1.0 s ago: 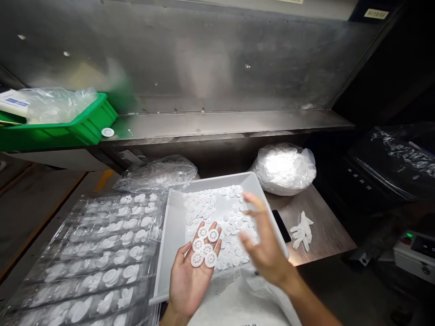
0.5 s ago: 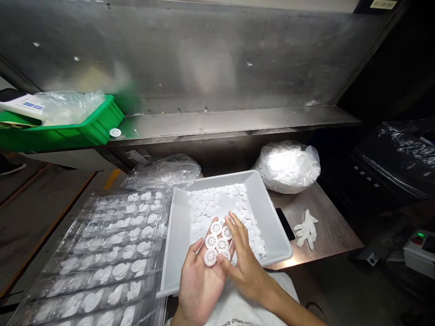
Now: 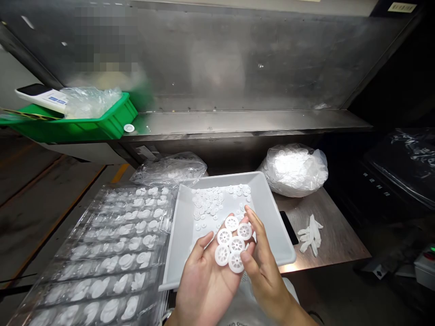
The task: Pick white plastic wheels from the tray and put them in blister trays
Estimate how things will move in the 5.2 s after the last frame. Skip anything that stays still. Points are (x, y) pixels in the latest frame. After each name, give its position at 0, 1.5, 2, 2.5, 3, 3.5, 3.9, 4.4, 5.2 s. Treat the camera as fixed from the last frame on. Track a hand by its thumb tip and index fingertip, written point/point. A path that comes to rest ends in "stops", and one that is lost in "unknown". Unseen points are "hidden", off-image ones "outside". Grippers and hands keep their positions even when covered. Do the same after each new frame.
handful of white plastic wheels: (233, 243) (234, 250) (232, 253) (235, 260) (230, 255) (232, 248) (231, 247) (232, 247) (231, 242)
left hand: (217, 234)/(236, 218) (213, 233)/(234, 224) (217, 236)/(233, 223) (220, 239)/(240, 223) (222, 236)/(235, 221) (229, 238)/(232, 223) (227, 239)/(231, 224) (228, 239)/(232, 226) (226, 236)/(230, 223)
right hand: (242, 251)/(249, 215) (265, 225)/(265, 220) (245, 252)/(243, 234) (239, 252)/(238, 232) (238, 257)/(235, 241) (248, 236)/(249, 243) (258, 238)/(255, 247) (244, 276)/(236, 278) (248, 264)/(241, 269)

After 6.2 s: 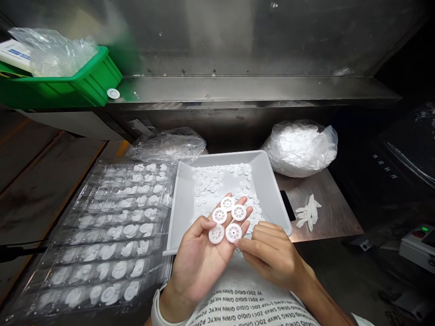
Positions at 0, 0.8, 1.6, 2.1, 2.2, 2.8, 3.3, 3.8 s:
left hand: (218, 221)/(224, 201) (218, 225)/(226, 199) (221, 228)/(221, 200) (220, 235)/(228, 197) (220, 233)/(229, 197) (213, 216)/(226, 193) (213, 214)/(233, 193) (215, 214)/(236, 194)
right hand: (244, 246)/(237, 249) (245, 248)/(237, 250) (248, 241)/(246, 247) (247, 245)/(240, 245) (247, 245)/(240, 245) (236, 255)/(230, 257) (231, 252)/(224, 255) (229, 253)/(223, 256)

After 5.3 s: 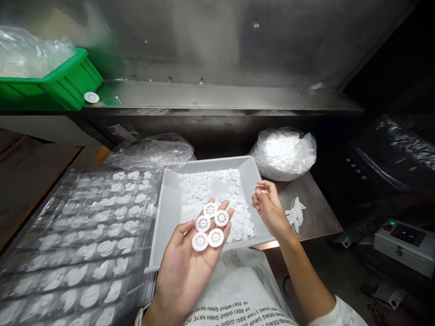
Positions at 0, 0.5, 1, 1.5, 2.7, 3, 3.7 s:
handful of white plastic wheels: (210, 226) (221, 196) (227, 209) (228, 214) (82, 243) (58, 244) hidden
left hand: (200, 221)/(213, 203) (217, 203)/(215, 180) (207, 201)/(204, 187) (221, 208)/(214, 192) (94, 226)/(99, 226) (72, 234)/(67, 235) (68, 246)/(61, 246)
right hand: (260, 187)/(261, 182) (250, 173)/(234, 163) (245, 184)/(225, 173) (227, 209)/(227, 175) (231, 223)/(231, 222) (234, 224)/(234, 225) (230, 230)/(230, 230)

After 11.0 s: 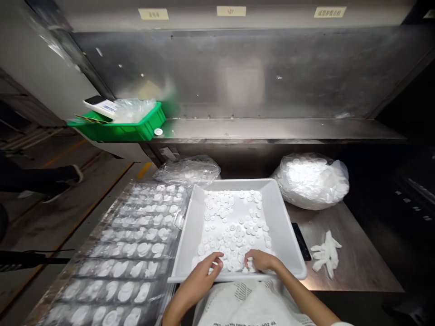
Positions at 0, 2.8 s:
left hand: (225, 263)/(226, 257) (237, 236)/(245, 226)
right hand: (245, 267)/(246, 266) (279, 263)/(271, 241)

